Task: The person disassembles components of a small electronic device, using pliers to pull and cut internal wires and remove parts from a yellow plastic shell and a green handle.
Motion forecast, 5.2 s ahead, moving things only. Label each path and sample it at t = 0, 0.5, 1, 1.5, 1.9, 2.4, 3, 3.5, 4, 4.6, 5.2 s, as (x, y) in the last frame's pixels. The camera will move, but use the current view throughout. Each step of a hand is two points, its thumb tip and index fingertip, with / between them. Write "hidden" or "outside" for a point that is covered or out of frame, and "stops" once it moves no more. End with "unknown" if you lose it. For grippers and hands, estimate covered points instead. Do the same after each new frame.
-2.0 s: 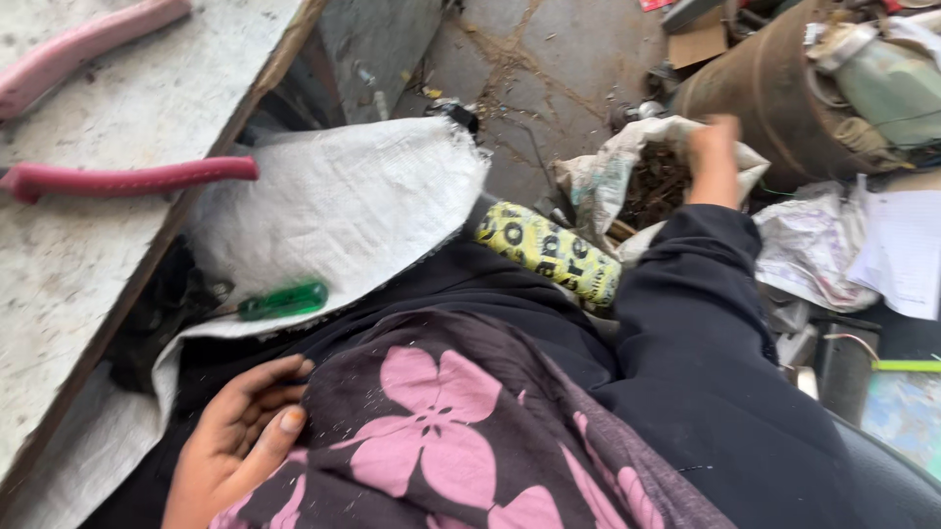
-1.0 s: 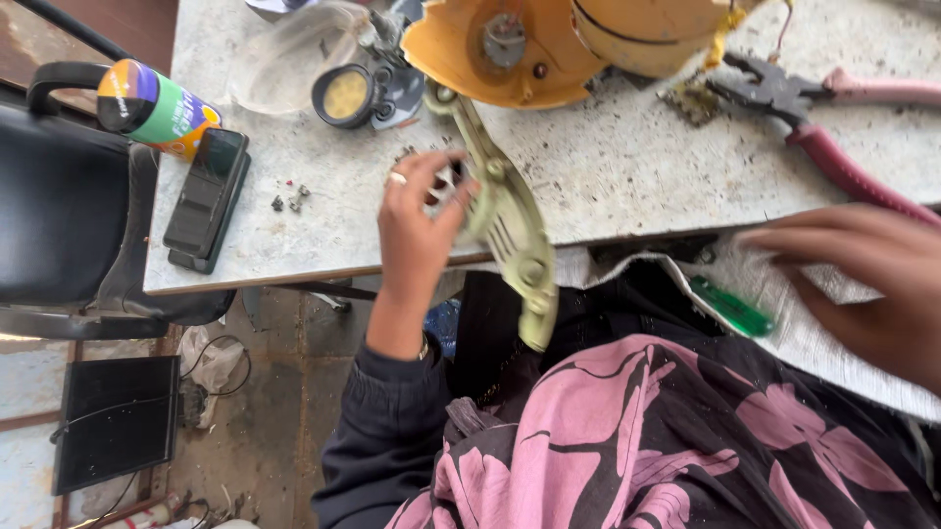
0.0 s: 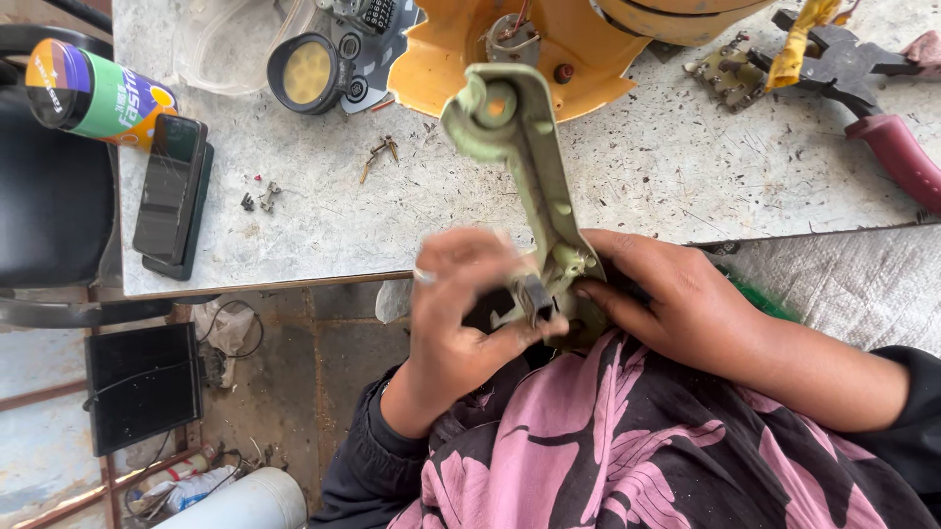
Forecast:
pale green plastic handle: (541, 206) (537, 224) (570, 242) (586, 269) (624, 253) (749, 333) (766, 281) (763, 285) (680, 240) (692, 402) (579, 293)
small black rectangular switch: (537, 298) (545, 325) (597, 333) (627, 339) (669, 353) (720, 370) hidden hidden hidden (659, 482) (579, 359)
left hand: (561, 336)/(521, 256) (514, 280)/(544, 227) (573, 310)/(594, 248) (619, 402)/(595, 274) (653, 383)/(615, 260) (688, 473)/(677, 327) (687, 418)/(638, 285) (664, 413)/(633, 282) (640, 391)/(606, 263) (641, 496)/(662, 382) (570, 368)/(559, 292)
right hand: (591, 299)/(577, 238) (577, 358)/(590, 247) (588, 363)/(580, 317) (633, 379)/(591, 318) (659, 372)/(645, 317) (723, 430)/(679, 365) (716, 358)/(714, 316) (710, 348)/(686, 294) (743, 388)/(682, 373) (683, 287)/(649, 266) (661, 298)/(634, 285)

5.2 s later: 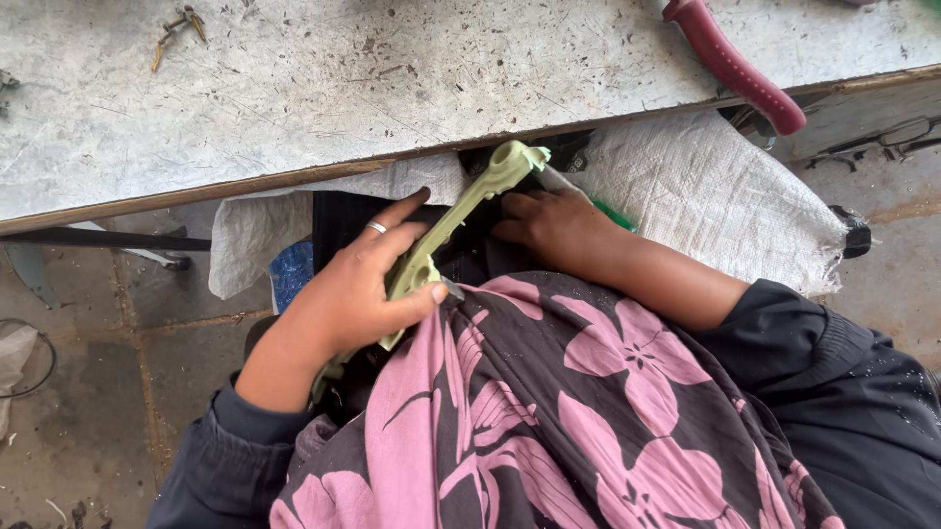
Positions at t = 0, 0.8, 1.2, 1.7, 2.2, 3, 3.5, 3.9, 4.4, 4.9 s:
pale green plastic handle: (448, 228) (428, 227) (418, 215) (397, 277) (367, 315) (216, 204) (247, 136) (267, 142) (268, 169) (358, 140)
small black rectangular switch: (451, 289) (416, 276) (405, 299) (390, 328) (367, 325) (296, 318) (324, 241) (325, 224) (299, 225) (409, 247)
white woven sack: (684, 198) (685, 198) (702, 201) (628, 232) (657, 216) stops
left hand: (442, 294)/(428, 226) (408, 286)/(403, 223) (405, 273)/(393, 211) (379, 338)/(371, 277) (340, 371)/(342, 310) (246, 342)/(268, 189) (290, 250)/(296, 152) (293, 235)/(293, 140) (274, 242)/(278, 143) (359, 246)/(384, 132)
right hand: (523, 244)/(499, 235) (532, 234)/(526, 223) (542, 238)/(539, 230) (615, 208)/(613, 207) (704, 172)/(702, 166) (795, 120)/(803, 116) (776, 132)/(792, 118) (865, 172)/(859, 168) unknown

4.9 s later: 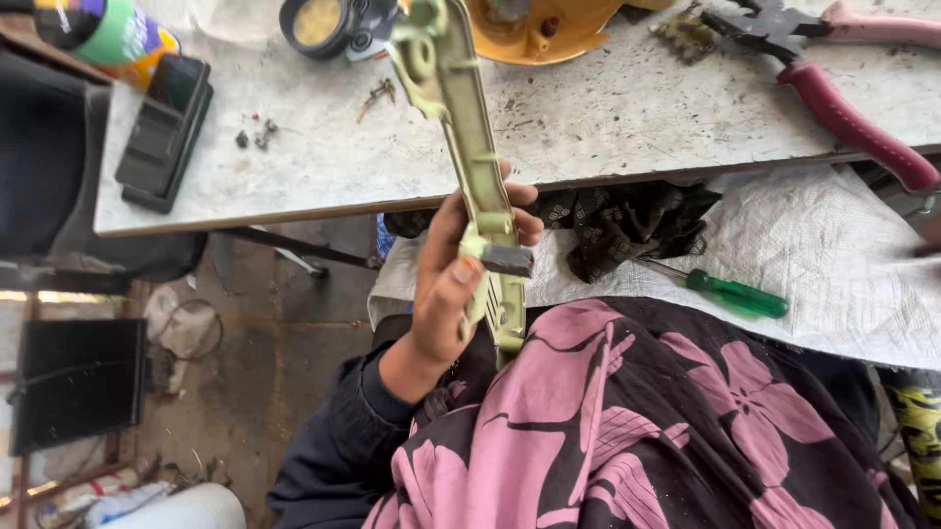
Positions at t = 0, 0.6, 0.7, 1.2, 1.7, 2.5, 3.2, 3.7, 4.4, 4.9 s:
pale green plastic handle: (473, 176) (542, 178) (534, 186) (447, 205) (501, 201) (498, 192) (578, 261) (593, 295) (567, 208) (629, 233)
small black rectangular switch: (507, 260) (558, 269) (553, 280) (455, 293) (498, 281) (499, 277) (537, 331) (539, 353) (570, 284) (600, 287)
left hand: (469, 256)/(493, 170) (536, 286)/(533, 202) (512, 281)/(529, 199) (410, 263)/(479, 198) (456, 253)/(519, 203) (465, 257)/(515, 198) (518, 330)/(554, 253) (524, 357)/(563, 279) (555, 305)/(541, 204) (574, 332)/(557, 230)
right hand: (871, 322)/(853, 274) (563, 300)/(555, 248) (560, 315)/(545, 257) (552, 359)/(521, 319) (574, 339)/(529, 295) (558, 332)/(525, 287) (549, 336)/(529, 365) (554, 358)/(538, 380) (598, 270)/(560, 293) (598, 306)/(568, 274)

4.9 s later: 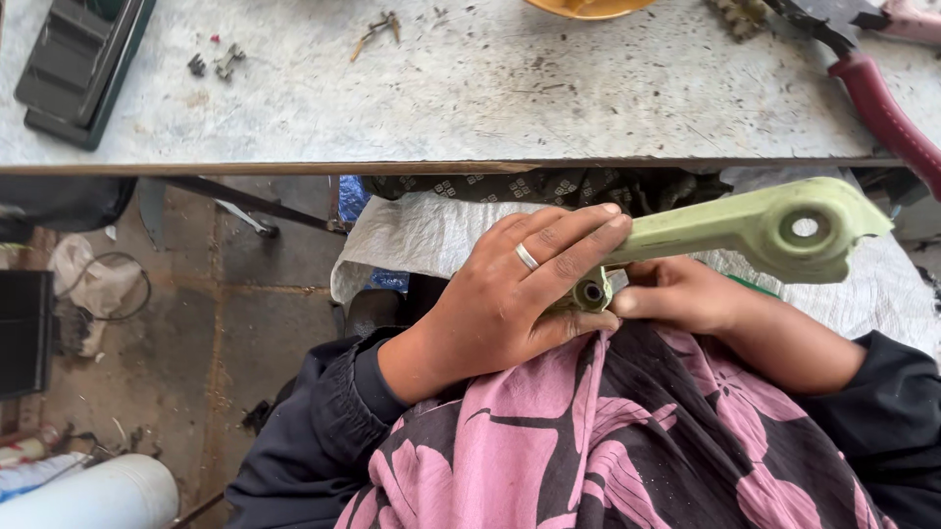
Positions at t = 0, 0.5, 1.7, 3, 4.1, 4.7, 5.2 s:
pale green plastic handle: (698, 235) (678, 228) (663, 234) (624, 220) (583, 216) (630, 207) (704, 247)
small black rectangular switch: (617, 281) (613, 271) (598, 291) (607, 281) (575, 302) (602, 287) (718, 300)
left hand: (611, 334)/(618, 222) (600, 324)/(604, 216) (586, 330)/(595, 220) (590, 320)/(586, 206) (571, 307)/(577, 215) (579, 267)/(602, 208) (539, 203)/(561, 191)
right hand: (617, 302)/(581, 263) (656, 241)/(593, 280) (616, 283)/(586, 297) (618, 302)/(591, 279) (604, 276)/(573, 306) (604, 251)/(573, 303) (736, 264)/(681, 306)

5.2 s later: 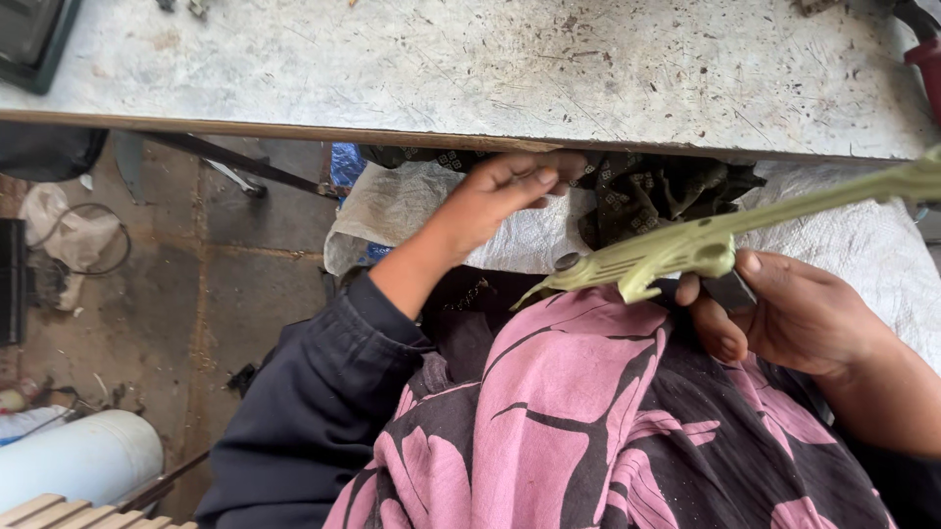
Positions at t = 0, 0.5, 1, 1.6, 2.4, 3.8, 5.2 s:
pale green plastic handle: (720, 232) (789, 287) (804, 280) (814, 230) (811, 234) (842, 322) (770, 258)
small black rectangular switch: (729, 288) hidden hidden (862, 294) (864, 305) hidden (682, 311)
white woven sack: (588, 228) (588, 228) (588, 228) (533, 213) (530, 208) (564, 210) (564, 210)
left hand: (548, 173)/(572, 162) (545, 177)/(573, 185) (540, 284)/(534, 271) (491, 245)/(482, 239) (478, 264)/(475, 267) (699, 378)/(742, 254) (670, 358)/(661, 231)
right hand: (752, 252)/(690, 292) (799, 346)/(763, 317) (810, 303)/(789, 268) (896, 254)/(792, 292) (885, 267)/(792, 302) (829, 356)/(760, 346) (746, 307)/(701, 331)

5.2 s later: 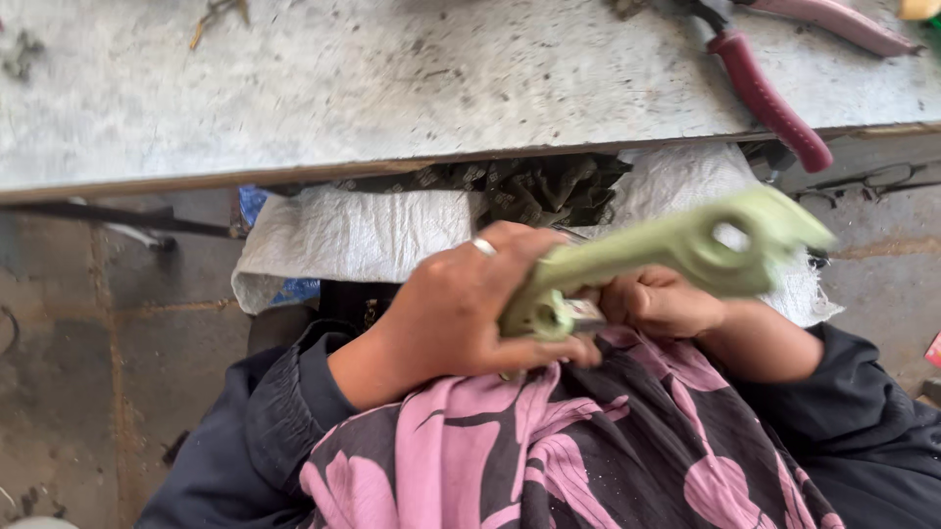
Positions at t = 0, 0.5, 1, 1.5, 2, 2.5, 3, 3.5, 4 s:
pale green plastic handle: (647, 257) (659, 269) (638, 252) (616, 192) (481, 159) (493, 156) (551, 218) (557, 241) (521, 253)
small black rectangular switch: (585, 313) (589, 315) (593, 317) (606, 275) (619, 232) (628, 247) (857, 318) (683, 99) (586, 224)
left hand: (576, 361)/(555, 241) (592, 363)/(558, 242) (569, 358)/(542, 243) (571, 311)/(542, 223) (496, 284)/(477, 171) (507, 296)/(488, 180) (525, 291)/(504, 193) (535, 265)/(537, 195) (578, 262)/(592, 190)
right hand: (637, 302)/(604, 330) (606, 336)/(596, 294) (620, 343)/(579, 312) (602, 294)/(595, 272) (641, 229)/(611, 216) (644, 227)/(608, 238) (900, 324)/(880, 283) (650, 110)/(673, 84) (597, 243)/(611, 226)

